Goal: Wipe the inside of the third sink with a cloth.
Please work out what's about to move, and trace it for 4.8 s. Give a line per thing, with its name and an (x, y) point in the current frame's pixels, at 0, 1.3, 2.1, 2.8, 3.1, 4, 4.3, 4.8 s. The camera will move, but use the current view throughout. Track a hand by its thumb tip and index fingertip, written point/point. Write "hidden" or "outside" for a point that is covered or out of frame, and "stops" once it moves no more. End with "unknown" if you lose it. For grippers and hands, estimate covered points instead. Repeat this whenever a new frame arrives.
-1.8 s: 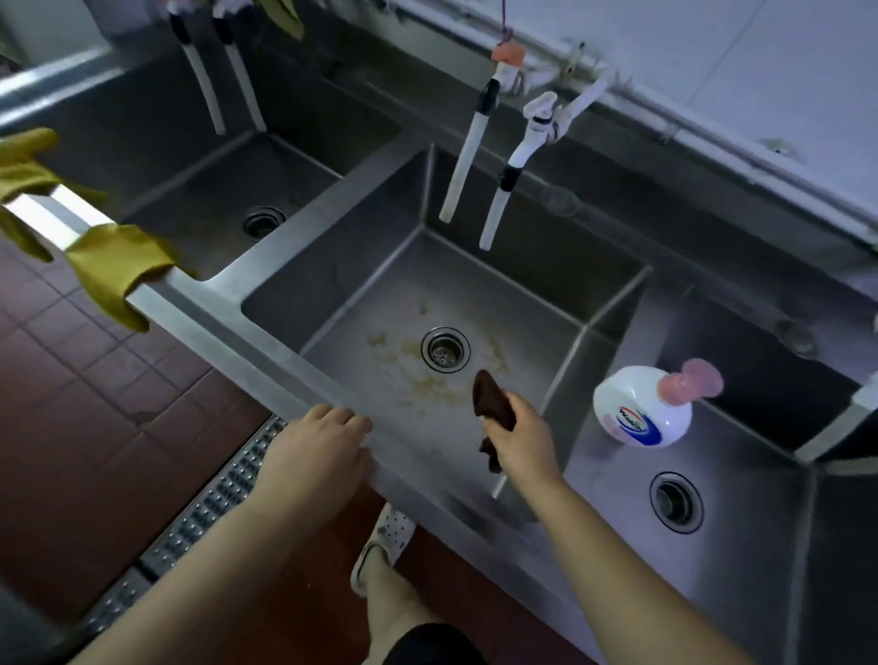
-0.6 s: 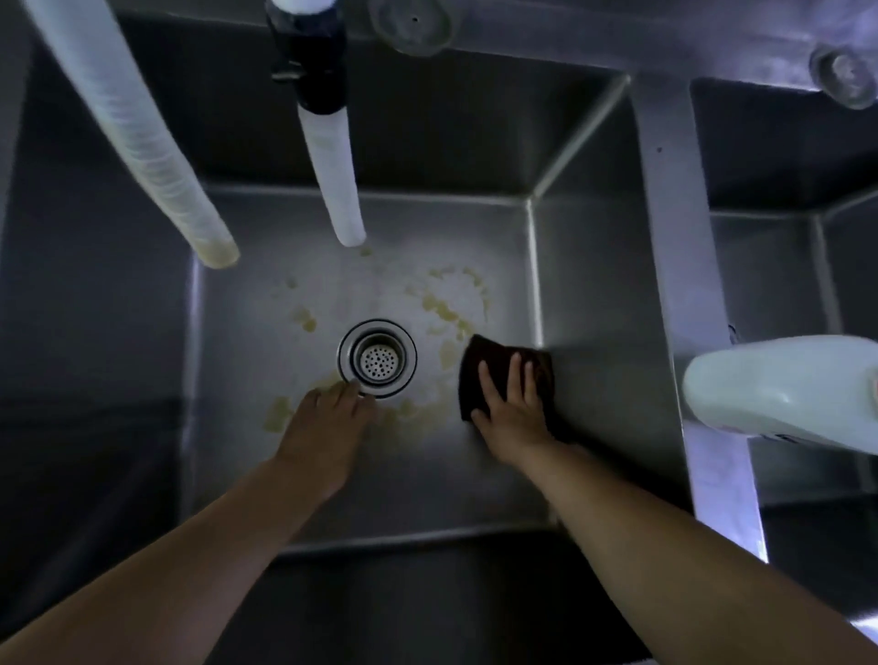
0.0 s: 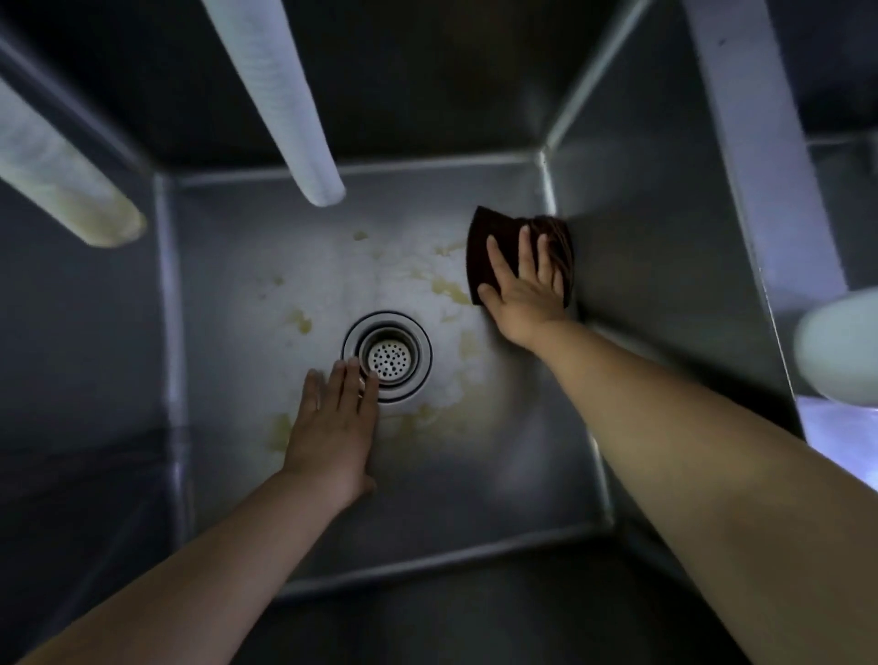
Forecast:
dark brown cloth: (517, 258) (483, 237) (433, 199) (398, 248) (376, 219) (284, 251) (259, 371) (214, 211)
left hand: (374, 474)/(368, 364) (372, 465)/(352, 356) (368, 461)/(351, 354) (364, 448)/(336, 360) (277, 474)/(231, 381) (230, 428)/(174, 358) stops
right hand: (479, 287)/(490, 239) (456, 262)/(459, 218) (402, 222)/(403, 173) (384, 274)/(364, 231) (350, 244)/(346, 196) (265, 284)/(250, 233) (261, 419)/(218, 380) (191, 237)/(168, 188)

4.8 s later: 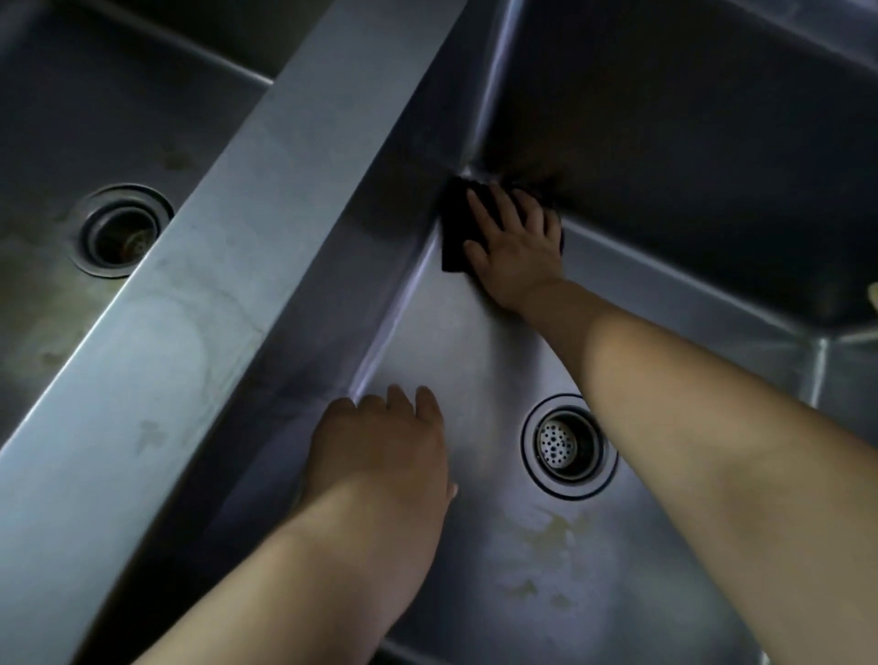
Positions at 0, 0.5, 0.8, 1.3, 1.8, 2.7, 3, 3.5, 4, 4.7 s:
dark brown cloth: (497, 230) (440, 375) (457, 600) (472, 342) (355, 537) (474, 422) (628, 392) (523, 533) (537, 609) (647, 401)
left hand: (450, 457)/(435, 359) (433, 417)/(417, 379) (408, 449)/(398, 413) (322, 503)/(317, 482) (319, 511)/(318, 503) (426, 497)/(423, 473) (451, 494)/(432, 467) (453, 501)/(440, 467) (459, 508)/(446, 470) (455, 517)/(439, 470)
right hand: (466, 241)/(473, 192) (408, 424)/(404, 363) outside/(423, 602) (441, 364)/(457, 305) (340, 600)/(315, 537) (456, 463)/(447, 400) (601, 415)/(609, 355) (481, 573)/(489, 491) (520, 659)/(491, 586) (613, 426)/(630, 366)

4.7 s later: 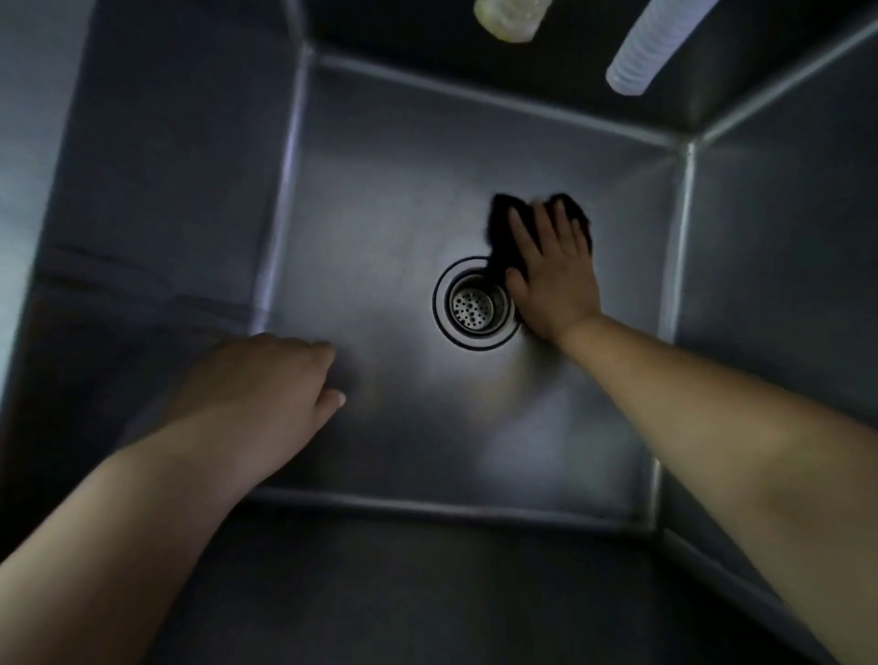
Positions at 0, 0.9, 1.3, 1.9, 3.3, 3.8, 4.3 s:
dark brown cloth: (536, 243) (418, 400) (559, 275) (363, 209) (453, 436) (586, 325) (621, 277)
left hand: (357, 374)/(340, 344) (349, 384)/(334, 358) (366, 380)/(348, 346) (366, 374)/(351, 338) (363, 405)/(344, 379) (401, 423)/(427, 331) (360, 438)/(398, 348)
right hand: (512, 274)/(516, 214) (412, 437)/(388, 379) (529, 307)/(535, 248) (332, 249)/(328, 187) (436, 479)/(415, 421) (555, 355)/(566, 298) (589, 303)/(614, 253)

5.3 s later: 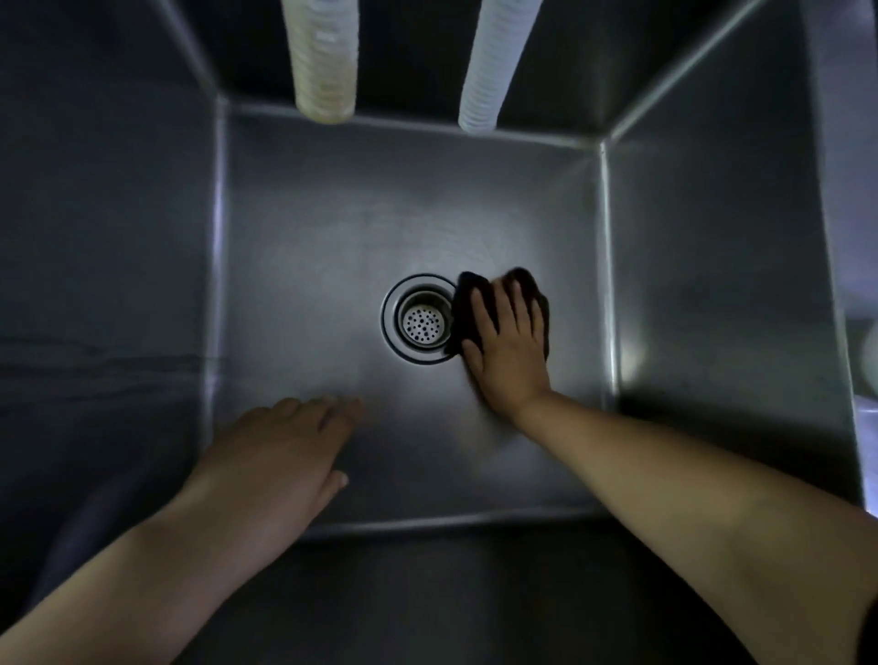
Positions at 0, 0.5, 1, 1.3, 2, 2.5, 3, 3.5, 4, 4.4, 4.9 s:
dark brown cloth: (499, 314) (449, 321) (443, 317) (446, 321) (445, 338) (451, 333) (450, 321) (458, 339) (497, 289) (454, 400) (341, 241)
left hand: (352, 473)/(367, 390) (396, 377)/(415, 316) (400, 384)/(405, 309) (401, 387)/(405, 310) (401, 385)/(404, 308) (402, 386)/(407, 313) (401, 383)/(408, 312) (402, 385)/(407, 311) (402, 382)/(400, 303) (313, 376)/(282, 295) (284, 351)/(248, 286)
right hand: (466, 339)/(479, 287) (413, 343)/(416, 334) (399, 362)/(405, 311) (391, 365)/(410, 309) (408, 333)/(414, 331) (427, 352)/(423, 339) (428, 349)/(411, 327) (415, 319)/(422, 327) (481, 286)/(479, 255) (443, 428)/(432, 372) (326, 265)/(326, 206)

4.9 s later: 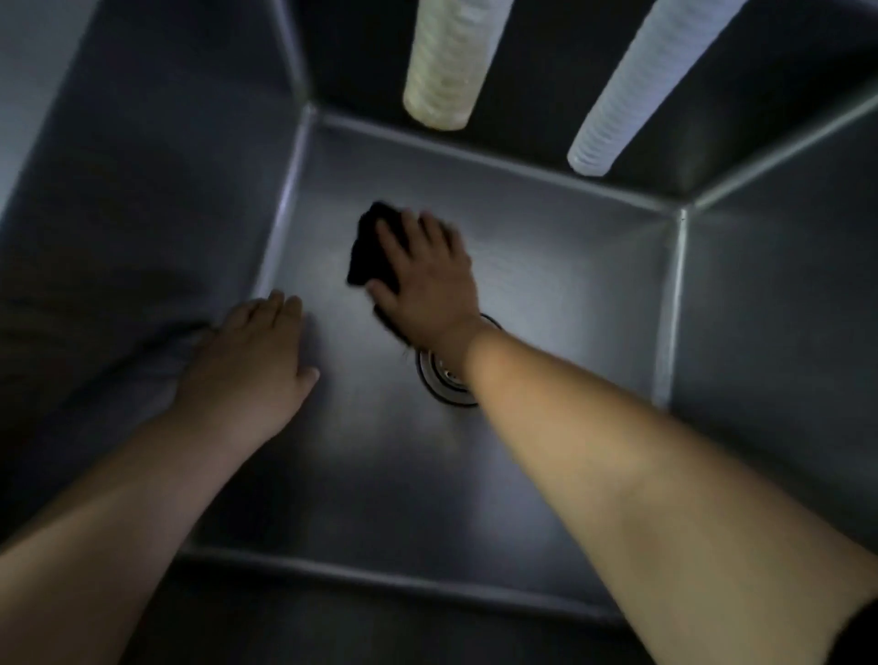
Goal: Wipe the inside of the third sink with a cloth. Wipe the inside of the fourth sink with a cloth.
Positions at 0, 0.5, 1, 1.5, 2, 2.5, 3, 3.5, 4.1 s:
dark brown cloth: (395, 263) (553, 327) (504, 465) (588, 237) (390, 249) (435, 509) (621, 547) outside hidden
left hand: (314, 365)/(294, 292) (324, 354)/(309, 285) (333, 367)/(320, 302) (321, 342)/(310, 291) (277, 305)/(285, 287) (224, 399)/(231, 355) outside/(63, 647) unknown
right hand: (375, 285)/(387, 226) (524, 346)/(554, 291) (474, 521)/(463, 447) (538, 226)/(587, 195) (344, 282)/(351, 224) (453, 583)/(404, 538) (631, 557)/(584, 484) outside unknown

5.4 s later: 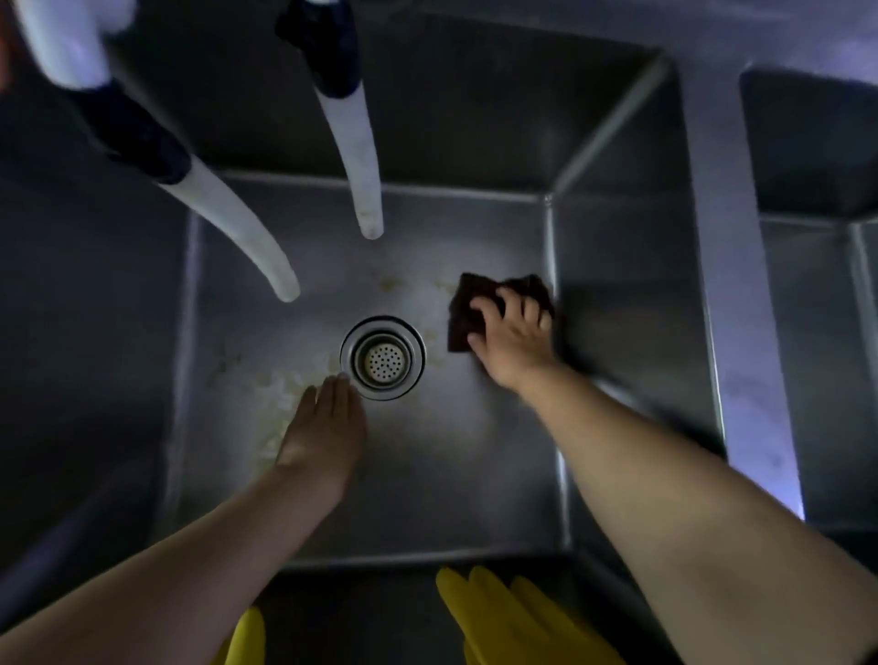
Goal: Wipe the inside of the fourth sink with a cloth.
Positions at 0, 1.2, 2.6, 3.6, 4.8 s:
dark brown cloth: (495, 313) (515, 341) (466, 228) (415, 254) (376, 231)
left hand: (330, 462)/(347, 378) (366, 439)/(370, 380) (364, 443)/(369, 375) (366, 428)/(372, 377) (196, 518)/(177, 433)
right hand: (471, 331)/(477, 296) (496, 326)/(505, 322) (435, 235)/(437, 200) (392, 276)/(380, 232) (342, 238)/(362, 191)

